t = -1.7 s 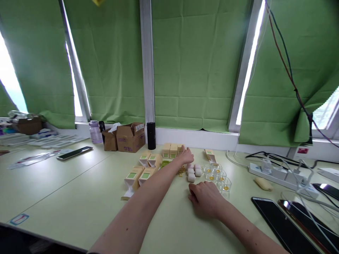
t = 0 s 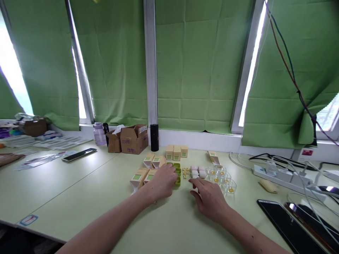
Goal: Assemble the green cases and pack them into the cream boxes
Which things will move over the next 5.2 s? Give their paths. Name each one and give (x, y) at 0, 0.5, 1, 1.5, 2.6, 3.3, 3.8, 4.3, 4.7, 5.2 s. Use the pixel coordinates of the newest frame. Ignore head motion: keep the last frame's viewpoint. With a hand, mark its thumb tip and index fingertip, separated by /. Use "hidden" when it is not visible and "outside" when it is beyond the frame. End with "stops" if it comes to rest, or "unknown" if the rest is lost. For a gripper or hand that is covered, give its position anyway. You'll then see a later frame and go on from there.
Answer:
green case shell: (177, 181) (191, 181) (193, 176) (192, 174) (194, 177) (188, 173) (182, 165) (182, 166) (183, 168) (188, 172)
small yellow ring pin: (185, 176) (185, 176) (185, 176) (185, 176) (185, 176) (185, 176) (185, 176) (185, 176) (189, 185) (198, 170)
left hand: (170, 184)/(173, 187) (185, 186)/(189, 186) (187, 183)/(192, 172) (188, 177)/(187, 169) (186, 182)/(191, 166) (186, 180)/(190, 167) (184, 174)/(180, 159) (185, 176)/(180, 161) (185, 177)/(182, 163) (187, 181)/(187, 168)
right hand: (195, 192)/(190, 184) (194, 186)/(191, 174) (198, 184)/(198, 169) (200, 184)/(199, 170) (198, 182)/(195, 169) (199, 178)/(195, 171) (193, 190)/(185, 183) (193, 186)/(187, 184) (195, 183)/(191, 184) (202, 170)/(198, 170)

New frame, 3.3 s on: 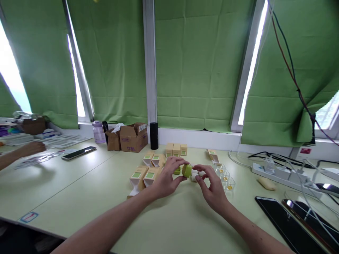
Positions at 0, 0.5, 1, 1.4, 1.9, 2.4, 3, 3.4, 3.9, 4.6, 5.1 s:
green case shell: (187, 171) (181, 163) (181, 164) (182, 166) (187, 170) (188, 172) (188, 173) (189, 174) (191, 177) stops
small yellow ring pin: (184, 173) (184, 173) (184, 174) (188, 182) (198, 168) (199, 169) (198, 171) (196, 173) (194, 176) hidden hidden
left hand: (185, 177)/(189, 164) (183, 171)/(180, 157) (184, 173)/(180, 158) (184, 175)/(181, 160) (186, 179)/(186, 165) (187, 180)/(187, 166) (187, 181)/(189, 167) (188, 182)/(189, 168) (191, 185)/(193, 171) (191, 186)/(194, 172) (192, 187)/(195, 173)
right hand: (198, 176)/(194, 168) (192, 187)/(184, 181) (192, 183)/(186, 181) (193, 180)/(190, 182) (200, 167)/(197, 167) (201, 166)/(197, 169) (198, 171)/(198, 169) (196, 176)/(194, 173) (199, 178)/(193, 176) (198, 178)/(194, 181) (198, 178)/(194, 182)

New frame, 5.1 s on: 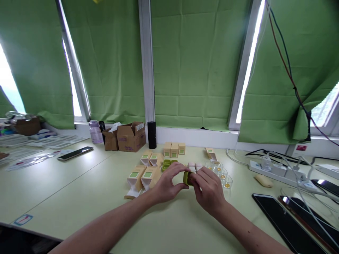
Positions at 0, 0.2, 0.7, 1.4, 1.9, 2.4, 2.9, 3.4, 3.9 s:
small yellow ring pin: hidden hidden (189, 177) (183, 171) hidden hidden hidden hidden (183, 173)
left hand: (188, 186)/(191, 172) (189, 187)/(191, 172) (187, 184)/(190, 171) (184, 179)/(185, 168) (185, 173)/(184, 177) stops
right hand: (194, 177)/(190, 182) (194, 177)/(190, 182) (193, 179)/(189, 175) (194, 178)/(190, 165) (194, 180)/(188, 167) stops

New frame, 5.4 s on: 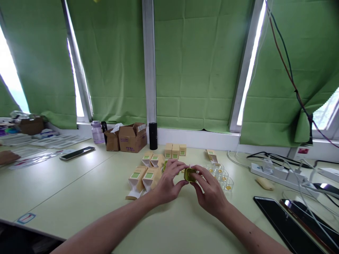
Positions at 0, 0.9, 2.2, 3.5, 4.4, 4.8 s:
green case shell: (190, 175) (190, 174) (193, 170) (182, 165) stops
small yellow ring pin: hidden hidden (189, 174) (177, 165) hidden hidden
white plastic insert: (195, 178) (195, 178) (195, 178) (195, 178) (194, 176) (197, 170)
left hand: (187, 181)/(190, 168) (188, 181)/(190, 168) (182, 179)/(190, 166) (186, 173)/(182, 162) stops
right hand: (196, 181)/(189, 174) (196, 181)/(187, 174) (198, 169)/(192, 173) (204, 165)/(203, 169) (198, 178)/(194, 174) (200, 169)/(195, 169)

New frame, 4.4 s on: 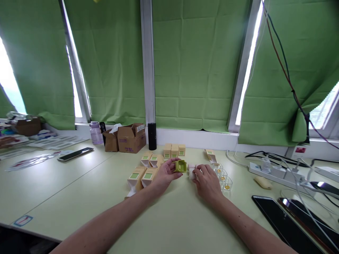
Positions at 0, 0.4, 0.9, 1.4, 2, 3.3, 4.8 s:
green case shell: (181, 166) (180, 165) (181, 166) (181, 167) (182, 168) (186, 175) (186, 173)
small yellow ring pin: hidden hidden hidden hidden (175, 170) (181, 175) hidden
white plastic insert: (193, 176) (195, 169) (195, 169) (196, 172) (194, 171) (191, 176) (189, 177)
left hand: (184, 175)/(181, 161) (183, 174)/(180, 160) (184, 175)/(181, 160) (185, 176)/(182, 161) (184, 177)/(182, 164) (186, 183)/(188, 169) (190, 174)/(194, 179)
right hand: (197, 178)/(193, 174) (199, 169)/(194, 169) (198, 171)/(196, 168) (196, 174)/(195, 167) (194, 175)/(193, 169) (189, 174)/(189, 179) (191, 182)/(187, 170)

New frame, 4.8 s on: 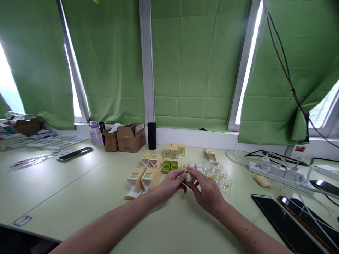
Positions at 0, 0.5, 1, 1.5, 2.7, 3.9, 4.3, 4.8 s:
small yellow ring pin: hidden hidden hidden hidden hidden (188, 178) (185, 174) (181, 166)
white plastic insert: (189, 177) (189, 177) (188, 178) (187, 178) (186, 175) (192, 170) (191, 171) (189, 173)
left hand: (189, 174)/(194, 178) (190, 176)/(194, 166) (190, 176)/(193, 164) (189, 175)/(190, 165) (192, 176)/(193, 171) (183, 182)/(191, 168) (185, 180)/(188, 165) (187, 170)/(186, 175)
right hand: (191, 182)/(187, 170) (192, 181)/(187, 170) (192, 182)/(186, 170) (193, 182)/(185, 170) (190, 183)/(185, 170) (194, 170)/(189, 172) (195, 169)/(191, 178) (195, 169)/(191, 179)

